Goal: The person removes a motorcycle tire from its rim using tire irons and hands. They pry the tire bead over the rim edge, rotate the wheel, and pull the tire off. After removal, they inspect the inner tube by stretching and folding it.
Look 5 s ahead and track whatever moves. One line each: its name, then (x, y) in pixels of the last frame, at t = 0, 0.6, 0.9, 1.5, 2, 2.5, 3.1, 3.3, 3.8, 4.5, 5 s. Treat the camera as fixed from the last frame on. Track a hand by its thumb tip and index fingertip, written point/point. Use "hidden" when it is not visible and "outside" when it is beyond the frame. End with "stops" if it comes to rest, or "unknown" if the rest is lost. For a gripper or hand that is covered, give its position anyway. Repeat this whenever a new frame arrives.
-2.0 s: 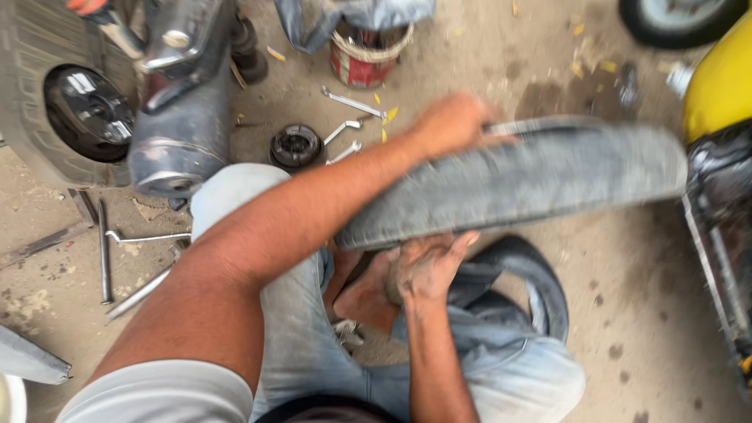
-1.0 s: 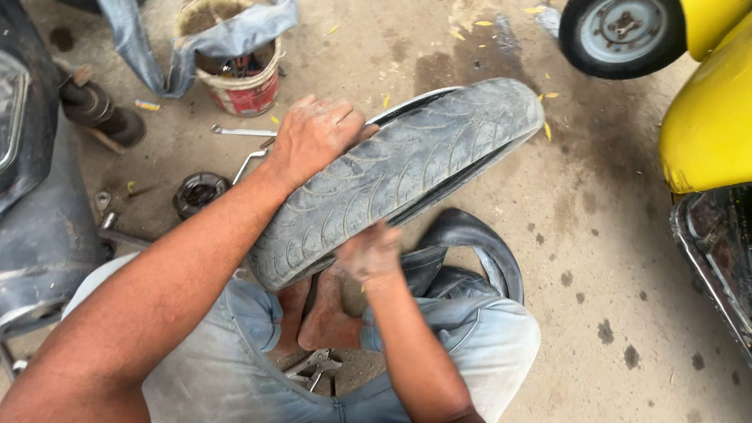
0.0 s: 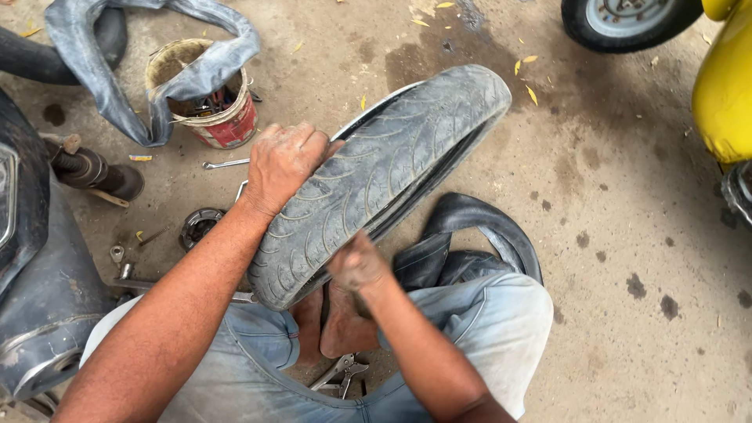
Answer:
motorcycle wheel with worn tire: (378, 184) (383, 185) (383, 189) (394, 233) (372, 181) (375, 170) (375, 173) (374, 177) (378, 177) stops
left hand: (340, 148)/(314, 152) (349, 148)/(323, 152) (357, 141)/(330, 147) (383, 202)/(371, 194) (329, 146)/(310, 146) (331, 137)/(310, 138) (343, 139)/(322, 137) (346, 140)/(324, 137) (345, 138)/(323, 135) (355, 136)/(331, 132) (364, 136)/(340, 131)
right hand: (359, 252)/(324, 208) (408, 209)/(367, 183) (343, 268)/(321, 225) (458, 254)/(411, 208) (334, 255)/(319, 222) (318, 266)/(307, 233) (354, 242)/(324, 215) (424, 206)/(378, 178) (431, 180)/(389, 160) (419, 190)/(371, 167) (424, 186)/(393, 154)

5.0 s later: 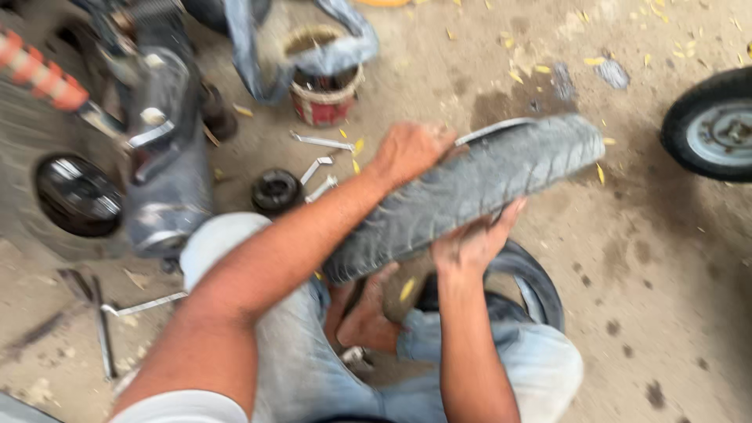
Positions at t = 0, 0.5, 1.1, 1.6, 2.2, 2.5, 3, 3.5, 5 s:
motorcycle wheel with worn tire: (464, 194) (480, 223) (466, 191) (474, 190) (465, 198) (473, 193) (480, 209) (519, 236) (438, 216)
left hand: (466, 149)/(445, 139) (461, 205)/(452, 208) (427, 148)/(411, 144) (432, 150)/(416, 143) (435, 157)/(417, 150) (439, 159)/(419, 152) (453, 176)/(443, 177) (464, 230)/(462, 228) (400, 157)/(406, 154)
right hand: (510, 207)/(484, 174) (454, 257)/(434, 232) (435, 229)/(409, 203) (440, 222)/(423, 190) (402, 235)/(382, 208) (517, 214)/(480, 177) (440, 254)/(418, 228) (539, 283)/(508, 241) (447, 253)/(398, 229)

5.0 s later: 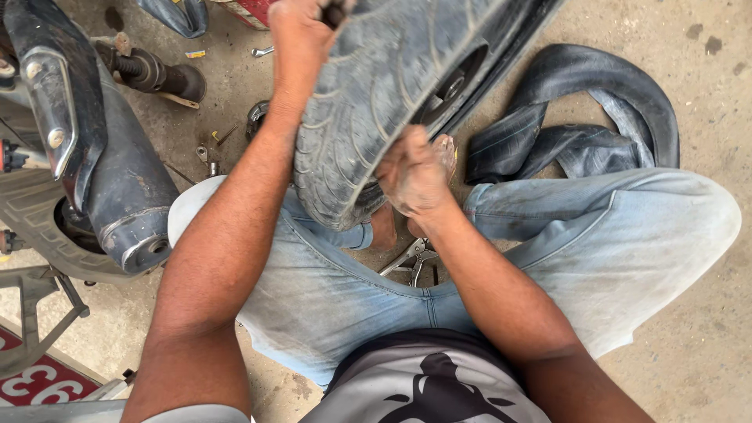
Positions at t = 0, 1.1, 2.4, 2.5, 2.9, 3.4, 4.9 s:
motorcycle wheel with worn tire: (421, 73) (427, 88) hidden hidden outside (562, 4) (433, 33)
left hand: (340, 13)/(343, 3) outside/(385, 10) unknown
right hand: (443, 120)/(371, 119) (506, 74)/(461, 36) (647, 24)/(668, 32) (649, 24)/(667, 33) (634, 30)/(651, 44) (690, 31)/(687, 48) unknown

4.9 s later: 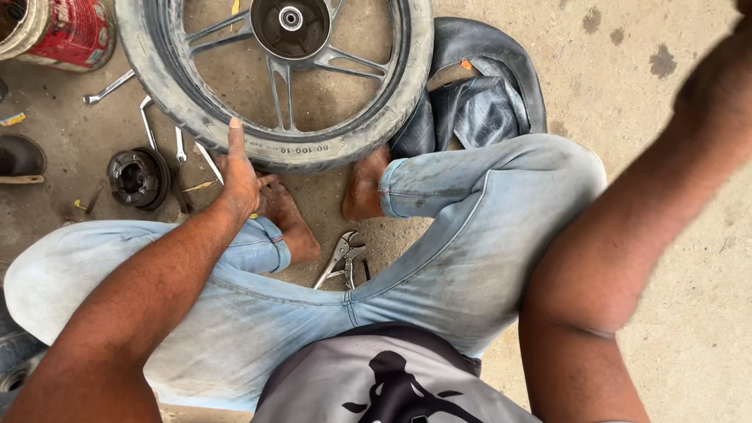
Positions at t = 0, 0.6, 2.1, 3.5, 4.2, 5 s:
motorcycle wheel with worn tire: (286, 26) (248, 24) stops
black rubber inner tube with grey inside: (476, 94) (476, 94) (270, 11) outside outside outside
left hand: (232, 117)/(237, 134) (326, 102)/(308, 33) (273, 68)/(318, 63) (174, 138)/outside outside outside

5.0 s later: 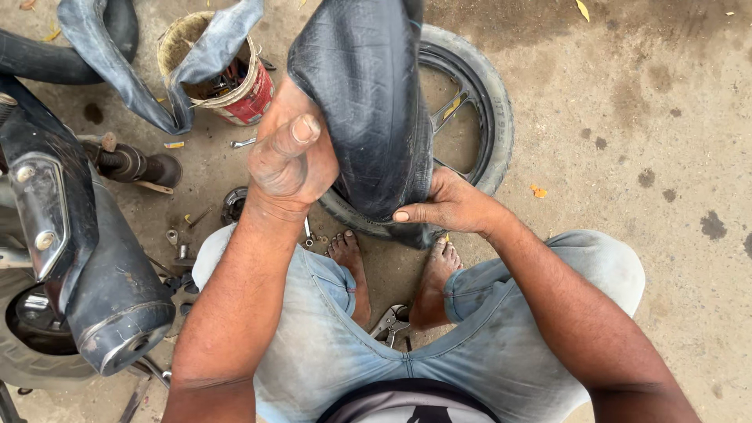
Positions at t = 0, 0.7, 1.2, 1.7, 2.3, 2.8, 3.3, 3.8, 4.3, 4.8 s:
black rubber inner tube with grey inside: (367, 112) (421, 125) (382, 134) (441, 129) (378, 138) (458, 160) (489, 135) (555, 86) (468, 131) (526, 134)
left hand: (308, 126)/(343, 43) (388, 154)/(408, 103) (345, 83)/(349, 65) (368, 108)/(377, 74) (500, 246)/(507, 161) (407, 157)/(395, 117) (464, 208)/(462, 188) (427, 120)/(414, 130) (466, 186)/(460, 180) (441, 210)/(457, 169)
right hand: (402, 217)/(391, 203) (459, 162)/(453, 138) (403, 219)/(390, 202) (532, 94)/(544, 110) (471, 155)/(473, 127) (503, 159)/(502, 141) (577, 125)/(574, 105) (684, 87)/(666, 65) (558, 99)/(531, 96) (637, 113)/(599, 87)

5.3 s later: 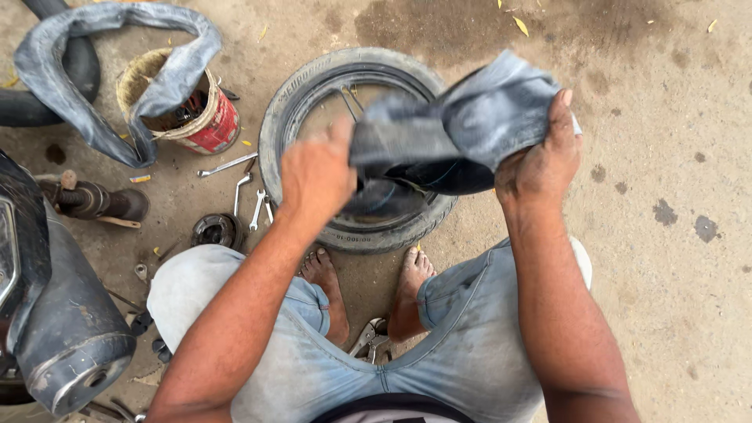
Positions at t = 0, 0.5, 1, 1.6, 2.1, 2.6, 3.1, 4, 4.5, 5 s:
black rubber inner tube with grey inside: (452, 135) (415, 167) (402, 168) (412, 158) (430, 141) (399, 211) (398, 209) (388, 204) (384, 191) (412, 173)
left hand: (349, 176)/(343, 142) (397, 156)/(383, 141) (345, 127)/(367, 134) (379, 148)/(344, 107) (393, 190)/(401, 143) (387, 211)/(400, 192) (384, 219)/(405, 200) (384, 201)/(389, 194) (395, 159)/(393, 159) (410, 141)/(420, 133)
right hand: (571, 90)/(542, 85) (470, 124)/(455, 123) (490, 125)/(454, 127) (489, 130)/(457, 126) (439, 177)/(430, 159) (445, 177)/(435, 171) (428, 193)/(431, 186) (423, 170)/(436, 177) (498, 103)/(508, 115) (75, 288)/(58, 266)

